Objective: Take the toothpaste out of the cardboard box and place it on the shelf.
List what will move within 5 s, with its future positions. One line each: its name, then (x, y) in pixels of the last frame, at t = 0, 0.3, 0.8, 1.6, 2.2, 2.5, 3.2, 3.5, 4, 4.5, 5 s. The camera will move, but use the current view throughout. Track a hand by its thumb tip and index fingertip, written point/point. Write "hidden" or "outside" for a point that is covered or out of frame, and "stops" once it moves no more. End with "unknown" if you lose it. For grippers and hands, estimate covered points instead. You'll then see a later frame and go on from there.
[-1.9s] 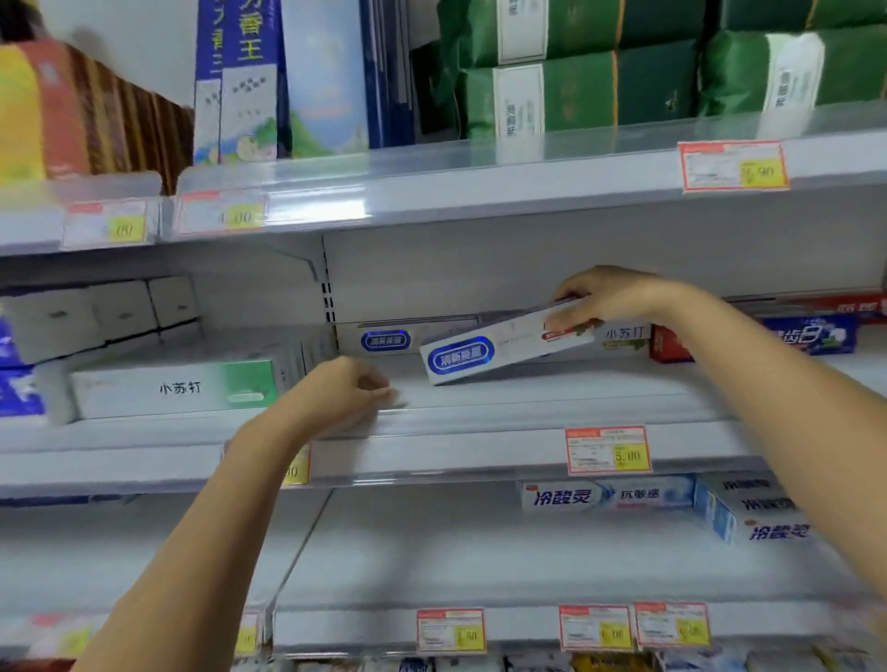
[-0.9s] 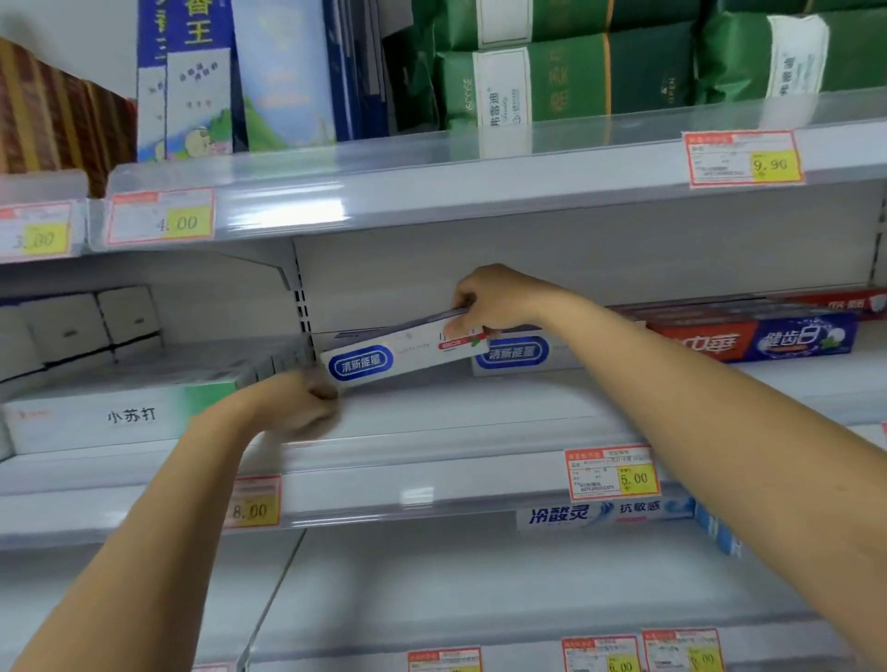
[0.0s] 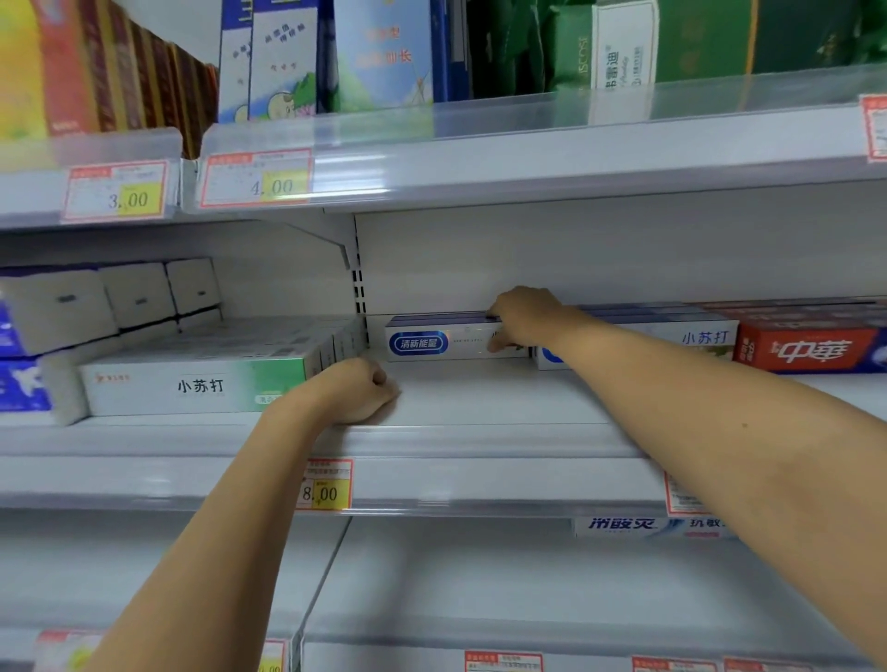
white toothpaste boxes with blue oval logo: (456, 341) (459, 340) (493, 362) hidden hidden hidden hidden hidden hidden hidden hidden
left hand: (396, 383)/(379, 405) (397, 382)/(379, 397) (497, 396)/(474, 441) outside outside outside outside outside outside outside outside
right hand: (485, 350)/(492, 321) (504, 334)/(517, 330) (540, 349)/(580, 380) outside outside outside outside outside outside outside outside

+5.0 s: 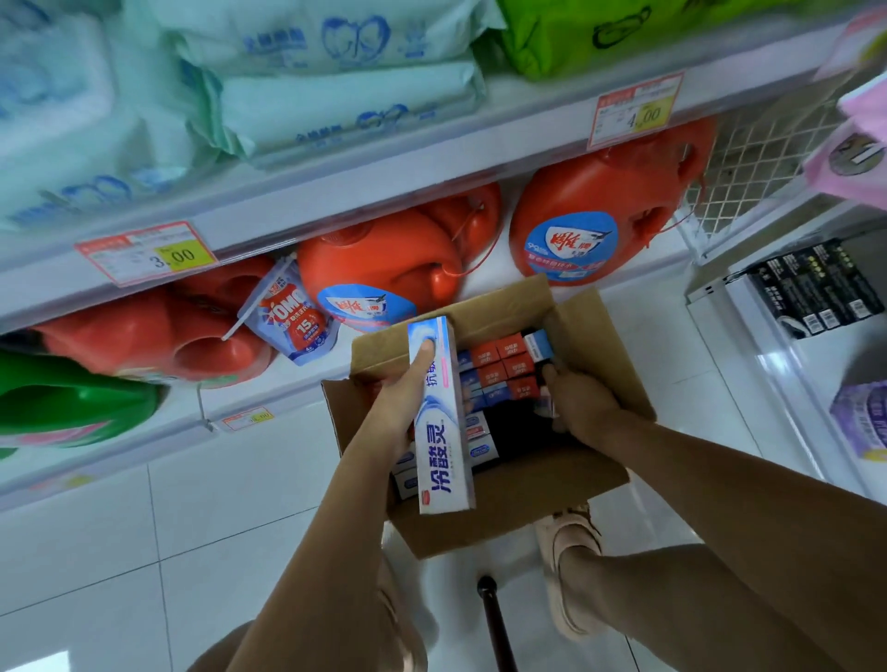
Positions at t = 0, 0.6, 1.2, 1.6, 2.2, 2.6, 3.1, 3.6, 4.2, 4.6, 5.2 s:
white and light blue Lengsuanling toothpaste box: (439, 416) (396, 629) hidden hidden hidden hidden hidden hidden hidden hidden hidden
white and light blue Lengsuanling toothpaste box: (547, 402) (605, 404) hidden hidden hidden hidden hidden hidden hidden hidden hidden
left hand: (438, 341)/(446, 363) (410, 497)/(432, 488) unknown
right hand: (548, 415)/(539, 372) (781, 306)/(766, 321) unknown

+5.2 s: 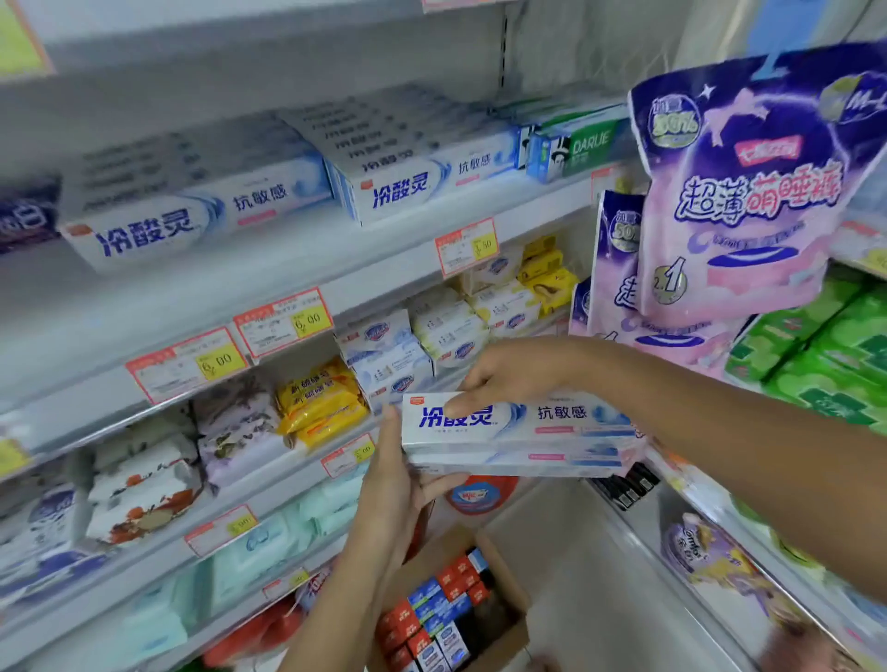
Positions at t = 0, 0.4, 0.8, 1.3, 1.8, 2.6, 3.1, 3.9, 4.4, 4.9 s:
white and light blue Lengsuanling toothpaste box: (520, 460) (553, 342) (473, 229) (525, 185) (463, 160) (476, 173) (487, 171) (454, 131) (426, 128) (429, 61)
white and light blue Lengsuanling toothpaste box: (520, 420) (562, 307) (466, 213) (516, 146) (456, 127) (467, 140) (479, 151) (448, 98) (418, 101) (435, 84)
left hand: (405, 400)/(444, 407) (433, 312)/(439, 312) (339, 256)/(352, 247) (452, 239)/(384, 162) (427, 217)/(355, 154) (422, 228)/(377, 200) (438, 211)/(370, 159) (393, 156)/(334, 142) (357, 157)/(344, 135) (420, 253)/(421, 289)
right hand: (438, 405)/(452, 422) (487, 274)/(477, 309) (575, 222)/(534, 172) (573, 203)/(539, 91) (503, 185)/(486, 92) (531, 189)/(519, 134) (534, 182)/(523, 130) (504, 126)/(501, 85) (468, 92)/(460, 75) (466, 190)/(503, 207)

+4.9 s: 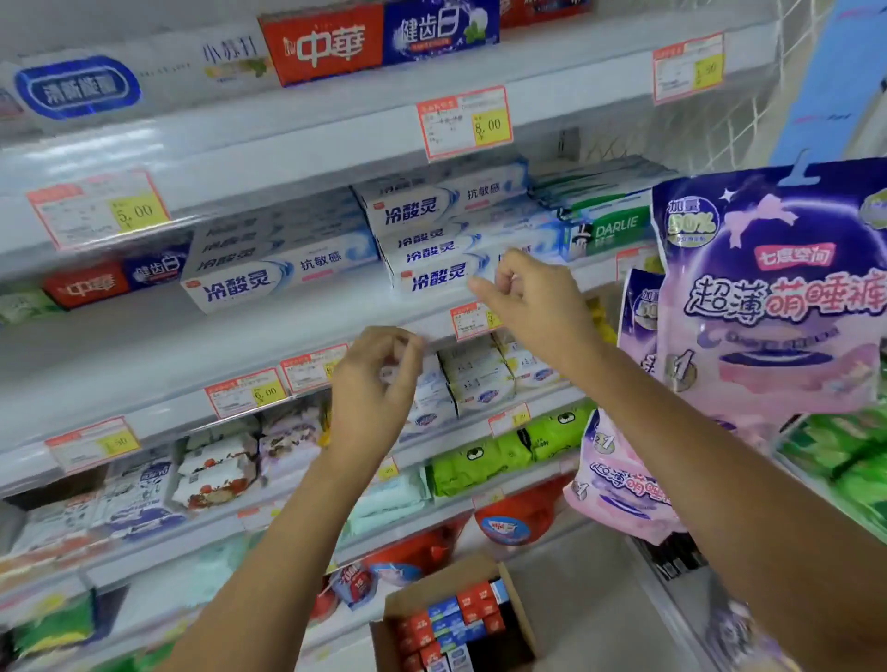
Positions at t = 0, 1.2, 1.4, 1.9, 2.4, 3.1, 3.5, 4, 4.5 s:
white toothpaste box with blue oval logo: (455, 654) (455, 654) (455, 654) (458, 668) (471, 661) (454, 656) outside outside outside
white toothpaste box with blue oval logo: (462, 664) (462, 664) (462, 664) outside outside outside outside outside outside
left hand: (418, 335)/(417, 364) outside/(383, 658) outside/(401, 655) outside/(440, 670) outside/(439, 670) outside/(435, 634) outside outside outside
right hand: (469, 281)/(502, 296) outside/(458, 646) outside/(449, 646) outside/(456, 650) outside/(470, 643) (462, 655)/(468, 630) (421, 643)/(420, 665) outside outside

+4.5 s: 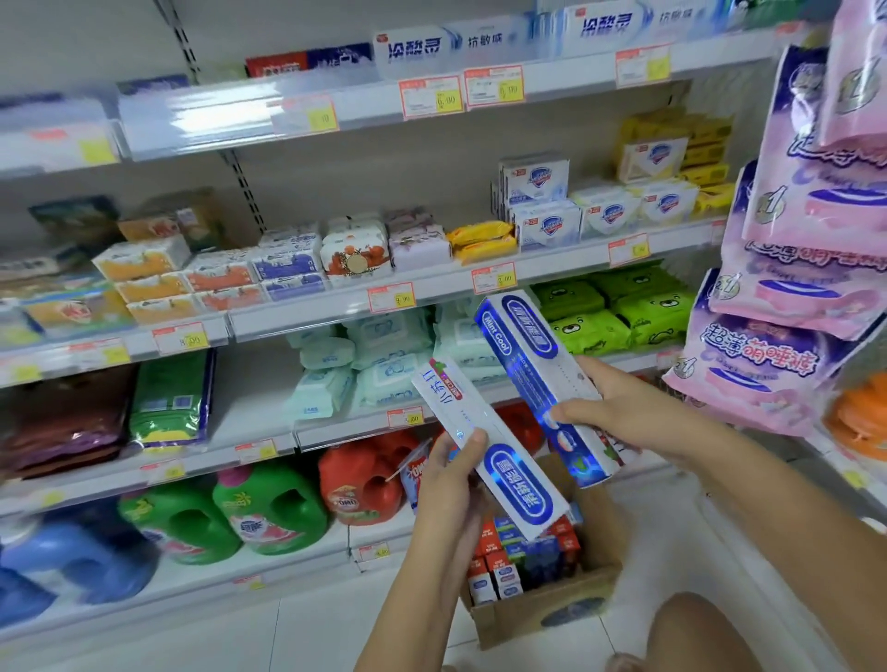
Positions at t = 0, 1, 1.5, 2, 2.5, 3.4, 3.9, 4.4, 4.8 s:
white toothpaste box with blue oval logo: (491, 446) (481, 551) (494, 513) (454, 293) (410, 4) outside outside outside outside
white toothpaste box with blue oval logo: (549, 387) (564, 510) (536, 460) (492, 296) outside outside outside outside outside
left hand: (487, 436)/(488, 427) (457, 554)/(486, 540) (464, 496)/(493, 488) (466, 286)/(422, 292) outside/(351, 48) outside outside outside outside
right hand: (541, 413)/(537, 381) (646, 525)/(572, 483) (571, 503)/(541, 433) (491, 323)/(480, 265) outside outside outside outside outside

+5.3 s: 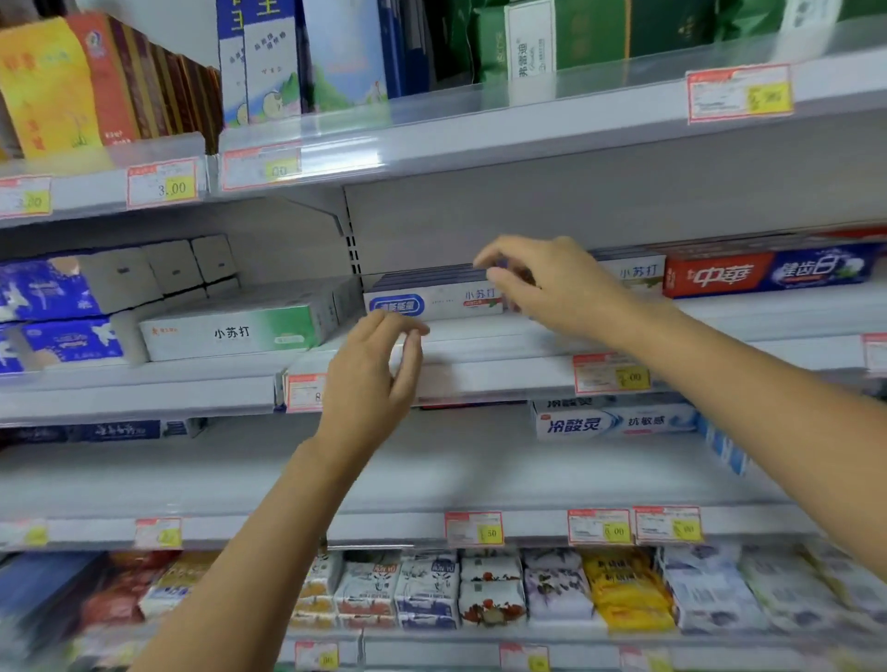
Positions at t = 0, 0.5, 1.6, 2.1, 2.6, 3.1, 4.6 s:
left hand: (412, 331)/(421, 336) (646, 647)/(624, 668) outside outside outside outside outside
right hand: (488, 268)/(475, 266) (669, 604)/(660, 576) outside outside outside outside outside

